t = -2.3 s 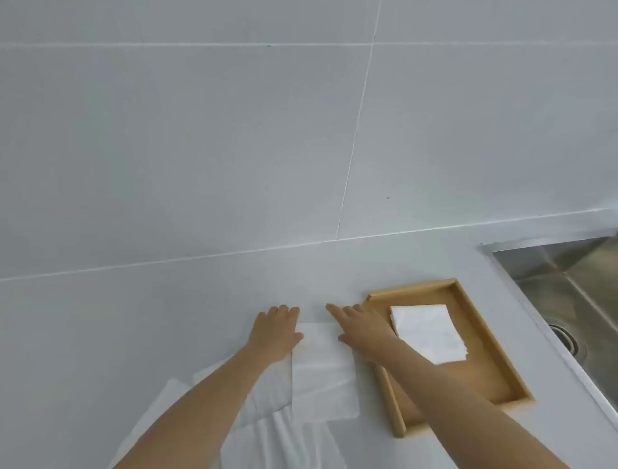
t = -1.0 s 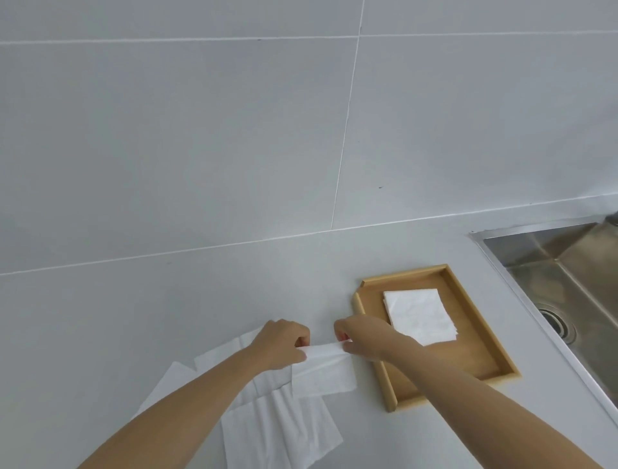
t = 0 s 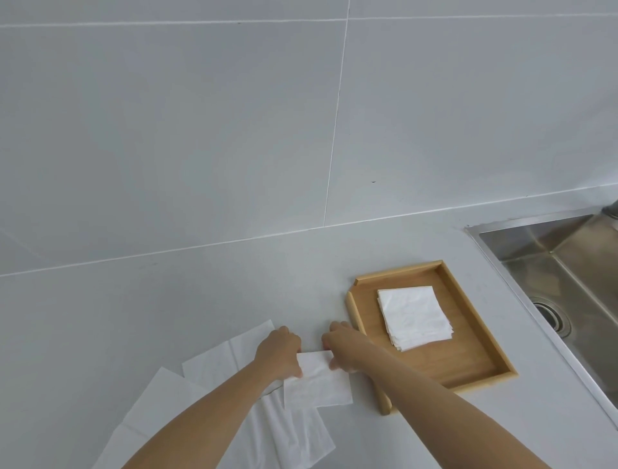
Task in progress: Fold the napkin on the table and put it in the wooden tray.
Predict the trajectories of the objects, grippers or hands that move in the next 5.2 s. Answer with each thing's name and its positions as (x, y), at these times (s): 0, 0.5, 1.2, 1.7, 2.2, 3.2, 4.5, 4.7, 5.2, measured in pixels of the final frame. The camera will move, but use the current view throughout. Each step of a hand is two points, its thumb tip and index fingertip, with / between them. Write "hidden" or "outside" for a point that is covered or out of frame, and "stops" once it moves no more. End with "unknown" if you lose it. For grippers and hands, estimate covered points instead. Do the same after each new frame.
white paper napkin: (318, 380) (329, 345) (415, 307) (411, 313) (410, 316) (414, 319) stops
white paper napkin: (230, 359) (230, 359) (230, 359) (230, 359) (230, 359) (237, 373) (233, 323) (228, 335) (233, 338)
left hand: (299, 368)/(295, 350) (303, 330)/(302, 332) (401, 305)/(391, 278) (386, 305)/(383, 291) (376, 297)/(373, 284) (197, 369)/(198, 343) (220, 279)/(222, 284) (213, 308)/(217, 308) (220, 313)/(222, 298)
right hand: (330, 358)/(326, 343) (343, 325)/(351, 324) (432, 300)/(442, 293) (428, 306)/(423, 297) (426, 301)/(424, 280) (266, 368)/(280, 339) (270, 291)/(260, 291) (260, 312)/(251, 315) (255, 320)/(263, 300)

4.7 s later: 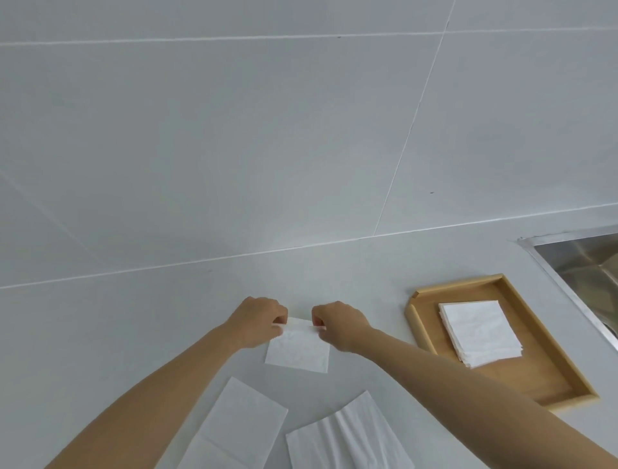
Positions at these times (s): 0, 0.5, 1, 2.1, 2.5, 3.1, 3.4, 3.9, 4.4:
white paper napkin: (298, 347) (298, 350) (295, 363) (472, 322) (489, 330) (488, 335) stops
wrinkled white paper napkin: (348, 441) (348, 441) (348, 441) (348, 441) (348, 441) (348, 441) (348, 441) (348, 441) (337, 457)
left hand: (280, 319)/(281, 318) (282, 323)/(281, 308) (292, 343)/(285, 329) (442, 318)/(442, 302) (458, 322)/(452, 301) (452, 331)/(447, 306) (400, 350)/(412, 329) (359, 409)/(385, 390) (355, 396)/(363, 396)
right hand: (327, 324)/(319, 327) (319, 332)/(323, 311) (315, 348)/(328, 336) (492, 319)/(480, 305) (513, 321)/(489, 299) (490, 325)/(481, 297) (456, 349)/(447, 314) (403, 447)/(407, 423) (403, 457)/(398, 464)

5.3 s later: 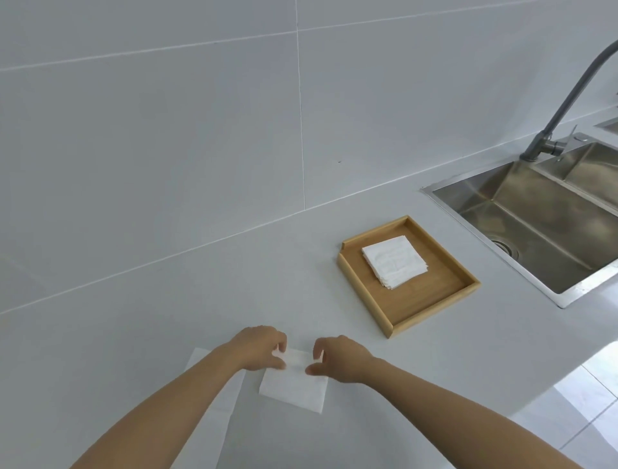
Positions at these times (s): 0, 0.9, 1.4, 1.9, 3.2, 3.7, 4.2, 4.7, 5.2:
wrinkled white paper napkin: (295, 381) (338, 303) (405, 252) (401, 256) (395, 263) stops
white paper napkin: (212, 416) (212, 416) (212, 416) (212, 416) (212, 416) (212, 416) (204, 390) (202, 404) (205, 400)
left hand: (287, 361)/(283, 345) (310, 286)/(309, 282) (369, 250)/(380, 250) (377, 258)/(373, 248) (189, 373)/(191, 337) (191, 370)/(204, 344) (194, 343)/(199, 341) (189, 385)/(190, 378) (201, 382)/(204, 351)
right hand: (304, 366)/(313, 352) (350, 291)/(357, 282) (412, 242)/(409, 243) (414, 248)/(400, 239) (226, 373)/(230, 332) (230, 368)/(235, 358) (237, 335)/(231, 330) (233, 378)/(229, 370) (229, 372)/(231, 339)

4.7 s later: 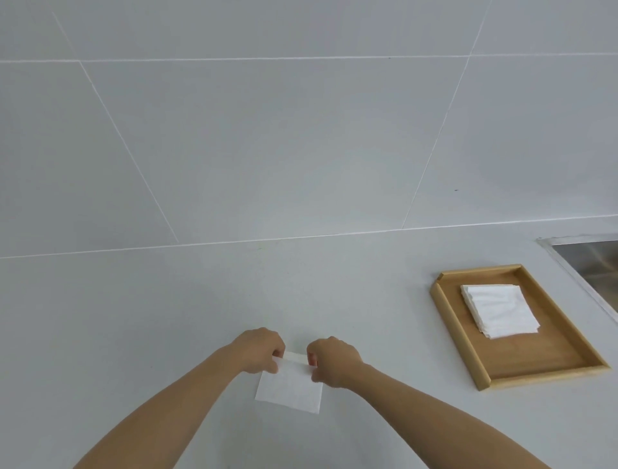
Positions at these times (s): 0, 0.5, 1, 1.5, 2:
white paper napkin: (291, 385) (290, 383) (291, 388) (397, 315) (499, 306)
left hand: (276, 363)/(275, 357) (284, 363)/(289, 335) (280, 370)/(283, 357) (383, 305)/(382, 304) (478, 299)/(484, 292)
right hand: (318, 371)/(313, 362) (311, 364)/(316, 333) (328, 374)/(321, 367) (423, 306)/(439, 306) (529, 298)/(529, 297)

